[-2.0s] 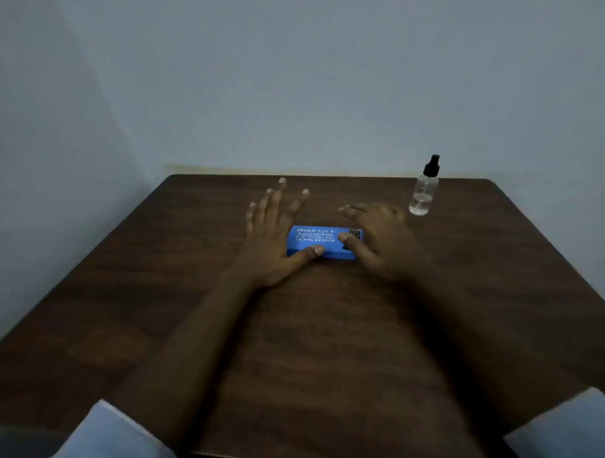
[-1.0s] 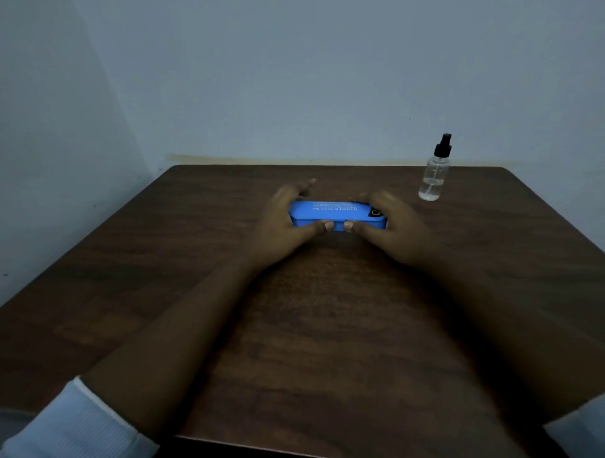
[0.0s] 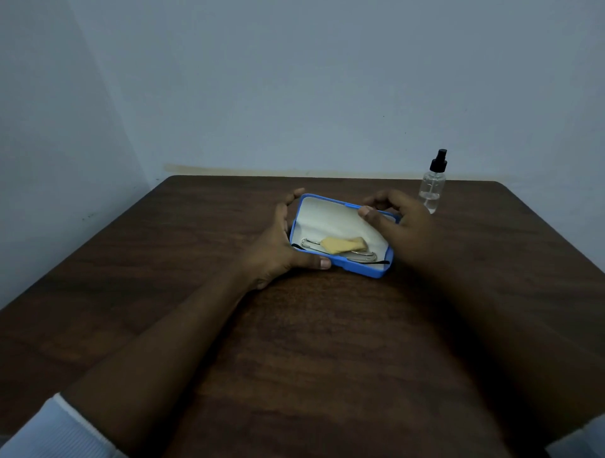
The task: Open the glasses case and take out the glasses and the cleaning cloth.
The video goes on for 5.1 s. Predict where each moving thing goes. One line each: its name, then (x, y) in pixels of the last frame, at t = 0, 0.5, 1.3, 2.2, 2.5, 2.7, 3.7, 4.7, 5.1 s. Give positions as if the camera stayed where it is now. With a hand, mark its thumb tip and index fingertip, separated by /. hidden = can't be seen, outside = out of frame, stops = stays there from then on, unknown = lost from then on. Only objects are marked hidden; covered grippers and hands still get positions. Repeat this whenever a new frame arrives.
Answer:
blue glasses case: (342, 237) (347, 234) (336, 223) (303, 209) (305, 210) (306, 210) (335, 228) (319, 220) (313, 220)
yellow cleaning cloth: (342, 245) (342, 245) (333, 239) (382, 243) (381, 260) (377, 260) (354, 226) (340, 235) (340, 235)
round metal-frame glasses: (338, 252) (338, 252) (338, 252) (338, 252) (338, 252) (338, 252) (338, 252) (343, 228) (337, 277)
left hand: (329, 269)/(307, 192) (332, 265)/(322, 209) (331, 261)/(317, 202) (300, 242)/(281, 193) (302, 244)/(282, 194) (303, 244)/(282, 193) (324, 264)/(315, 207) (314, 251)/(297, 200) (308, 249)/(293, 202)
right hand: (362, 208)/(364, 205) (367, 196)/(365, 208) (345, 238)/(331, 231) (382, 228)/(375, 228) (376, 242)/(366, 244) (372, 242)/(363, 243) (363, 218)/(363, 210) (366, 218)/(360, 221) (357, 258)/(350, 260)

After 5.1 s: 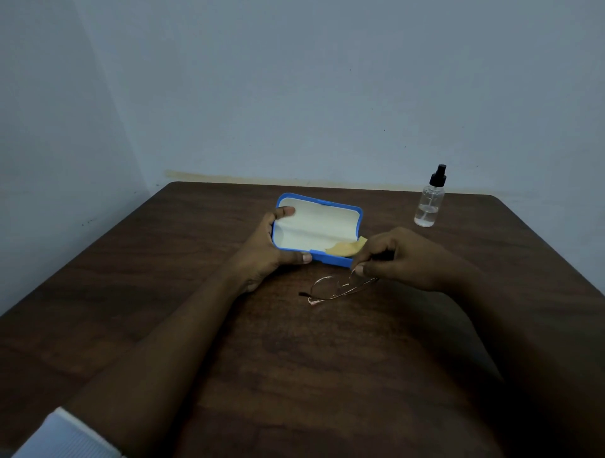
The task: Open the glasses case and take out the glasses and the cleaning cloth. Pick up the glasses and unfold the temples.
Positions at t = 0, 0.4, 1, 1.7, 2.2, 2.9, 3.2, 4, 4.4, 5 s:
yellow cleaning cloth: (346, 248) (346, 248) (348, 252) (382, 234) (413, 250) (373, 272) (375, 242) (394, 253) (383, 270) (386, 270)
round metal-frame glasses: (340, 286) (337, 295) (340, 298) (340, 298) (340, 298) (334, 293) (331, 248) (327, 228) (335, 230) (344, 233)
left hand: (311, 259)/(297, 211) (311, 260)/(298, 211) (315, 262)/(302, 210) (317, 258)/(299, 225) (312, 258)/(294, 231) (308, 215)/(309, 227) (302, 204)/(319, 238) (321, 231)/(328, 232) (324, 226)/(334, 230) (319, 241)/(332, 222)
right hand: (360, 268)/(353, 270) (361, 283)/(352, 281) (363, 248)/(357, 232) (398, 198)/(393, 209) (388, 207)/(386, 216) (361, 284)/(367, 284) (365, 240)/(367, 245) (362, 221)/(365, 201) (354, 224)/(351, 226) (359, 222)/(353, 229)

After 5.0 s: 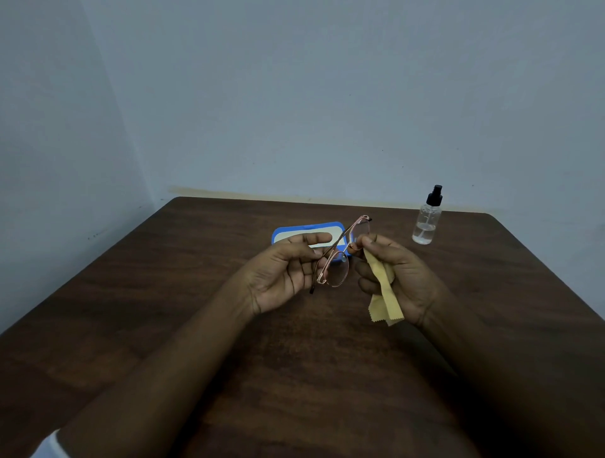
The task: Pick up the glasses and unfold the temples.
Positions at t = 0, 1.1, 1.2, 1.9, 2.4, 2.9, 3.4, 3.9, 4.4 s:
yellow cleaning cloth: (384, 289) (390, 293) (390, 296) (399, 282) (403, 277) (399, 275) (405, 263) (417, 276) (359, 304)
round metal-frame glasses: (344, 251) (372, 256) (370, 261) (385, 242) (388, 234) (366, 241) (359, 224) (315, 197) (288, 199)
left hand: (320, 259)/(333, 241) (323, 241)/(333, 231) (320, 237)/(333, 224) (311, 236)/(318, 222) (319, 265)/(329, 233) (315, 217)/(329, 224) (357, 225)/(360, 216) (316, 196)/(324, 189) (294, 202)/(298, 195)
right hand: (358, 241)/(352, 248) (367, 242)/(360, 246) (361, 247)/(356, 251) (384, 227)/(376, 228) (391, 222)/(387, 220) (378, 227)/(372, 227) (385, 211)/(373, 207) (409, 258)/(394, 238) (356, 285)/(353, 266)

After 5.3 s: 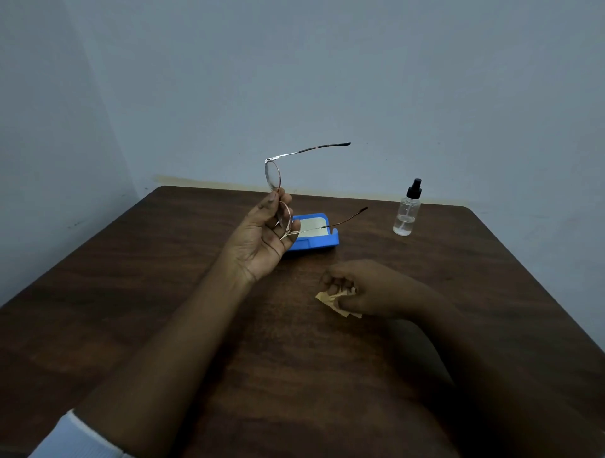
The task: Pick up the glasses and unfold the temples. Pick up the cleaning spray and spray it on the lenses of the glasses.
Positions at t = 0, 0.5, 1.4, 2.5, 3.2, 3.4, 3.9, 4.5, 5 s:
round metal-frame glasses: (281, 195) (283, 195) (303, 202) (329, 209) (339, 222) (340, 224) (339, 221) (320, 198) (322, 200)
clear spray bottle with black nozzle: (408, 210) (408, 210) (409, 209) (379, 257) (377, 249) (377, 249) (385, 244) (365, 263) (368, 260)
left hand: (282, 197)/(287, 195) (287, 197)/(291, 196) (303, 207)/(307, 203) (327, 214)/(324, 204) (336, 227)/(331, 219) (339, 228)/(335, 221) (338, 223)/(332, 216) (318, 204)/(313, 200) (322, 207)/(317, 201)
right hand: (335, 299)/(321, 285) (337, 272)/(331, 266) (395, 210)/(430, 180) (375, 236)/(363, 190) (362, 246)/(377, 197) (361, 247)/(375, 200) (368, 240)/(390, 190) (347, 258)/(359, 211) (352, 255)/(364, 212)

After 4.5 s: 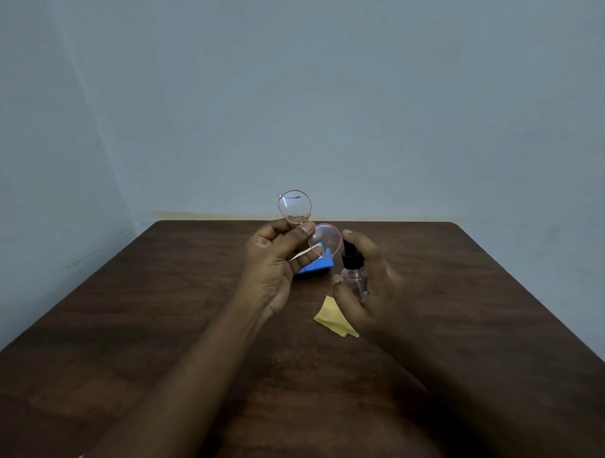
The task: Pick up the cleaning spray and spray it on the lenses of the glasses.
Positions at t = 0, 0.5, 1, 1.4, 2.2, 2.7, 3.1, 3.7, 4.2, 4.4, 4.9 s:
round metal-frame glasses: (310, 223) (313, 225) (308, 223) (303, 224) (300, 236) (325, 252) (329, 256) (304, 236) (306, 237) (302, 233) (299, 226)
clear spray bottle with black nozzle: (355, 280) (359, 278) (359, 277) (373, 270) (354, 289) (352, 282) (356, 282) (353, 280) (355, 277) (362, 278) (373, 269)
left hand: (309, 229)/(305, 225) (313, 231)/(308, 226) (306, 227)/(302, 224) (303, 231)/(299, 220) (303, 234)/(304, 222) (325, 250)/(325, 238) (330, 251)/(332, 238) (307, 239)/(308, 222) (308, 237)/(309, 220) (303, 233)/(297, 218) (276, 237)/(292, 209)
right hand: (340, 278)/(347, 233) (344, 275)/(352, 233) (345, 276)/(353, 231) (353, 270)/(367, 222) (335, 288)/(340, 236) (337, 277)/(340, 230) (341, 275)/(342, 230) (337, 281)/(335, 235) (341, 277)/(341, 231) (344, 276)/(352, 226) (352, 267)/(364, 218)

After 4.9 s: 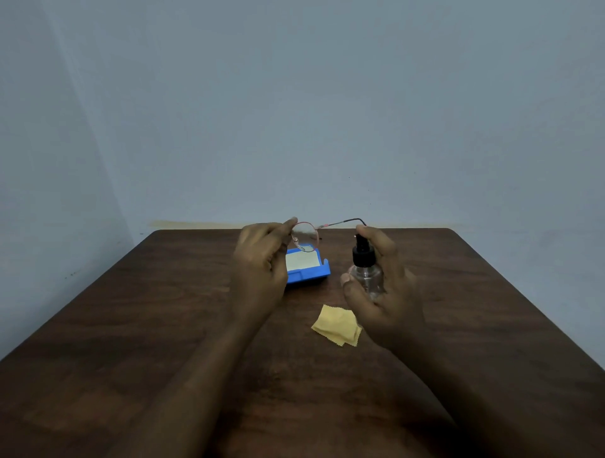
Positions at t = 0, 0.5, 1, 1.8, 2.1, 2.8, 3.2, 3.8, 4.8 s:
round metal-frame glasses: (295, 234) (303, 223) (314, 246) (317, 247) (315, 242) (298, 224) (305, 227) (306, 229) (294, 227)
clear spray bottle with black nozzle: (367, 278) (391, 277) (385, 287) (385, 287) (383, 278) (367, 277) (362, 280) (361, 281) (418, 262)
left hand: (272, 246)/(288, 218) (285, 225)/(311, 212) (292, 242)/(320, 234) (297, 242)/(325, 234) (300, 237)/(318, 232) (297, 228)/(293, 224) (302, 228)/(288, 223) (305, 230)/(283, 234) (288, 228)/(297, 215)
right hand: (348, 275)/(358, 227) (371, 270)/(362, 224) (369, 284)/(351, 242) (365, 282)/(349, 241) (369, 274)/(354, 230) (350, 280)/(341, 232) (345, 284)/(335, 237) (345, 286)/(335, 242) (404, 260)/(429, 215)

